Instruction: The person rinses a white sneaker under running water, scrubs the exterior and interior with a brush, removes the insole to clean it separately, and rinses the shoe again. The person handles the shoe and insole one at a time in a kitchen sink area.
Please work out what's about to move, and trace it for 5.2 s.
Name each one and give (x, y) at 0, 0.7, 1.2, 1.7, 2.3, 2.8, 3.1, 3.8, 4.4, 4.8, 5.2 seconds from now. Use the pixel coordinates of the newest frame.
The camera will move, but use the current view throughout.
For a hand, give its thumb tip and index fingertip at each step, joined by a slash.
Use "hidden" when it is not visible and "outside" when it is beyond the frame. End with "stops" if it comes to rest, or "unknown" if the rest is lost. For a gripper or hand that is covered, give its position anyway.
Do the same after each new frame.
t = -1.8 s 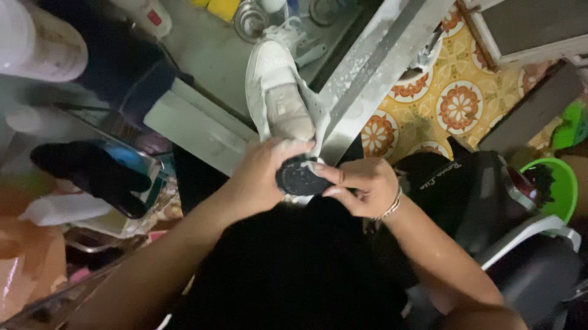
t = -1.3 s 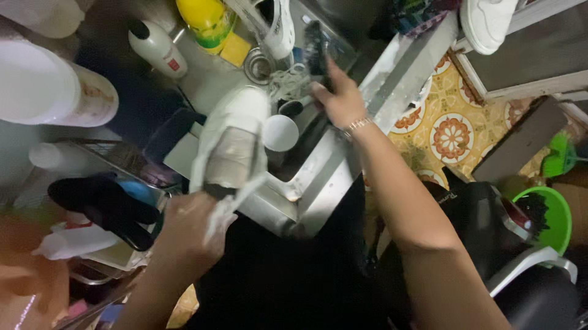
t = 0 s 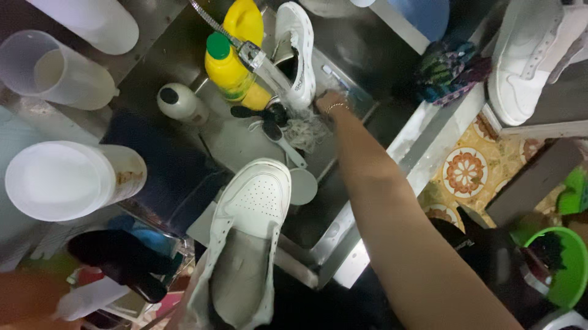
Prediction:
white unlaced sneaker: (243, 246) (269, 127) (250, 134) (267, 142) (245, 141) (292, 174) (309, 183) (308, 191) (296, 192) (298, 189) (284, 180)
white long-handled brush: hidden (372, 112) (229, 62) (49, 188) (362, 231) (334, 251) (354, 235) (332, 260) (325, 270) (320, 257) (316, 248)
left hand: (236, 306)/(226, 242) (262, 208)/(244, 158) (249, 167)/(263, 149) (245, 170)/(278, 162) (229, 173)/(256, 156) (283, 206)/(276, 182) (291, 208)/(289, 190) (291, 218)/(288, 195) (284, 212)/(282, 194) (286, 215)/(286, 194) (271, 203)/(269, 183)
right hand: (322, 100)/(330, 97) (363, 113)/(366, 99) (134, 149)/(153, 128) outside (398, 254)/(387, 238) (350, 267)/(339, 247) (350, 259)/(354, 233) (336, 274)/(335, 267) (325, 278)/(323, 270) (324, 281)/(322, 266) (325, 256)/(316, 260)

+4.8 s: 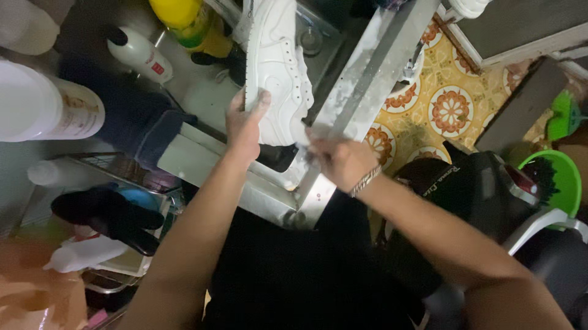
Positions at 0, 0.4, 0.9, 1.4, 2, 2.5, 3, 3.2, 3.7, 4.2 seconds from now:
white unlaced sneaker: (276, 73) (262, 69) (240, 47) (264, 55) (268, 57) (261, 57) (259, 57) (261, 58) (245, 46) (254, 49)
white long-handled brush: (308, 139) (302, 134) (311, 36) stops
black handheld water sprayer: hidden hidden hidden hidden (343, 122) (346, 116) (333, 109) (339, 97) (331, 93) (323, 99)
left hand: (269, 96)/(267, 84) (254, 89)/(250, 78) (209, 80)/(235, 66) (233, 85)/(249, 76) (236, 75)/(257, 70) (226, 70)/(248, 61) (224, 68)/(249, 63) (226, 67)/(250, 64) (227, 59)/(238, 58) (241, 48)/(249, 54)
right hand: (314, 156)/(311, 146) (311, 134)/(305, 143) (405, 77)/(405, 73) (398, 94)/(381, 98) (364, 124)/(335, 122) (362, 118)/(333, 120) (350, 113)/(323, 116) (355, 98)/(328, 102) (346, 79)/(322, 94) (336, 90)/(314, 105)

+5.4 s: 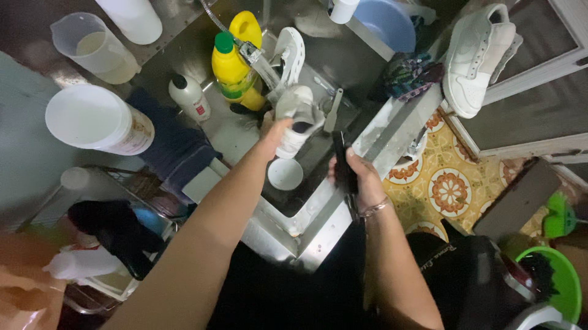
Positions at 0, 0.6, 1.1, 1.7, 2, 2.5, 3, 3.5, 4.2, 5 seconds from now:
white unlaced sneaker: (296, 119) (294, 116) (288, 117) (293, 94) (293, 94) (289, 109) (295, 101) (293, 99) (287, 103) (292, 98)
black handheld water sprayer: (344, 163) (334, 160) (332, 156) (335, 152) (338, 151) (365, 136) (349, 129) stops
left hand: (292, 122)/(294, 116) (293, 108)/(290, 99) (293, 74)/(293, 80) (301, 79)/(294, 68) (293, 71)/(294, 64) (285, 59)/(291, 67) (290, 67)/(304, 65) (292, 67)/(305, 70) (289, 59)/(290, 64) (297, 77)/(289, 58)
right hand: (352, 148)/(337, 158) (321, 132)/(328, 162) (324, 130)/(327, 161) (326, 128)/(328, 157) (337, 136)/(324, 148) (375, 128)/(359, 116) (358, 124)/(355, 99) (360, 123)/(356, 99) (360, 123)/(352, 100) (361, 122)/(345, 120)

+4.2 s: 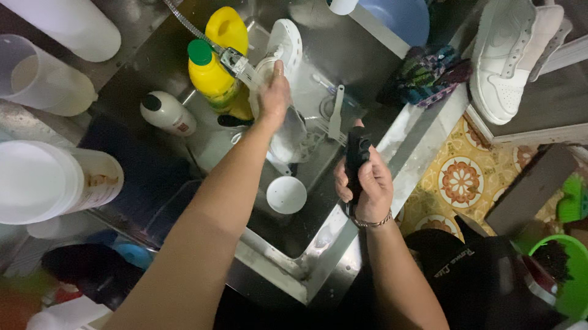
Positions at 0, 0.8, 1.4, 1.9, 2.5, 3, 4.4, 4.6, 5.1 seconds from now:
black handheld water sprayer: (356, 164) (356, 159) (359, 187) (361, 184) (366, 170) (363, 166) (359, 158) stops
left hand: (279, 65)/(280, 69) (290, 87)/(279, 64) (265, 60)/(275, 67) (268, 60)/(275, 73) (278, 72)/(297, 75) (293, 71)/(288, 84) (315, 96)/(302, 96) (300, 82)/(297, 92) (310, 117)/(305, 102)
right hand: (371, 162)/(358, 126) (371, 155)/(351, 147) (375, 185)/(351, 170) (375, 184)/(356, 159) (382, 171)/(356, 156) (378, 163)/(350, 168) (377, 151)/(355, 158) stops

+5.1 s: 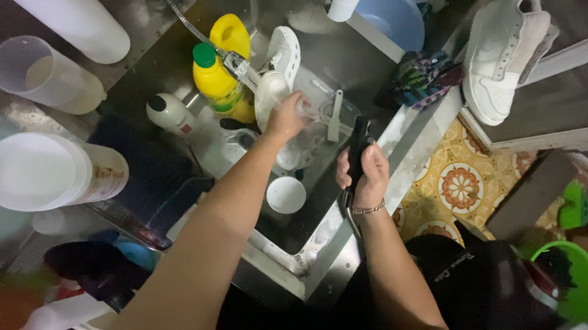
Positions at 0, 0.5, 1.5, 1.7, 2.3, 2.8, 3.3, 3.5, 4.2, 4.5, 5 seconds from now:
white unlaced sneaker: (279, 117) (281, 117) (268, 121) (270, 116) (307, 106) (297, 117) (263, 130) (262, 133) (262, 131) (260, 131) (256, 129)
black handheld water sprayer: (357, 153) (350, 149) (338, 147) (346, 146) (354, 150) (362, 156) (334, 186) (328, 193) (321, 188) (324, 189) (328, 189)
left hand: (310, 117)/(305, 103) (302, 125)/(311, 109) (262, 91)/(247, 99) (272, 96)/(250, 99) (315, 108)/(298, 90) (302, 135)/(288, 123) (232, 109)/(221, 97) (241, 109)/(222, 97) (243, 109)/(222, 104) (241, 111)/(218, 107) (243, 112)/(216, 111)
right hand: (373, 147)/(354, 152) (366, 140)/(349, 142) (349, 131)/(333, 146) (355, 125)/(331, 134) (361, 118)/(338, 132) (377, 125)/(347, 132) (322, 165)/(319, 183) (315, 171)/(316, 188) (308, 169)/(309, 184) (311, 167)/(314, 188) (316, 164)/(316, 186)

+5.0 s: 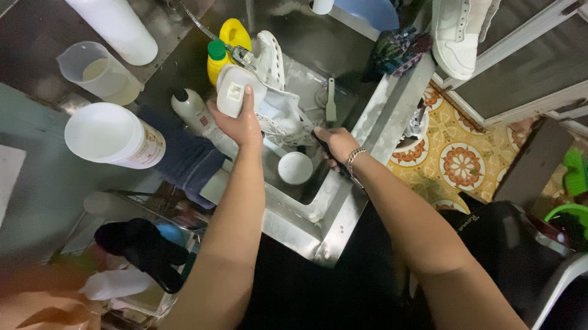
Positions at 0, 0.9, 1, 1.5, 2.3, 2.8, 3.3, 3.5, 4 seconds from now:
black handheld water sprayer: (329, 149) (328, 149) (328, 150) (328, 151) (320, 154) (318, 154) (315, 158) stops
left hand: (248, 88)/(226, 92) (247, 90)/(223, 91) (246, 90)/(223, 90) (243, 92)/(216, 91) (255, 93)/(230, 88) (259, 94)/(234, 86) (267, 100)/(247, 90) stops
right hand: (316, 128)/(318, 148) (315, 128)/(318, 148) (315, 128)/(318, 149) (314, 131)/(319, 150) (308, 136)/(311, 154) (307, 133)/(306, 152) (303, 141)/(306, 159) stops

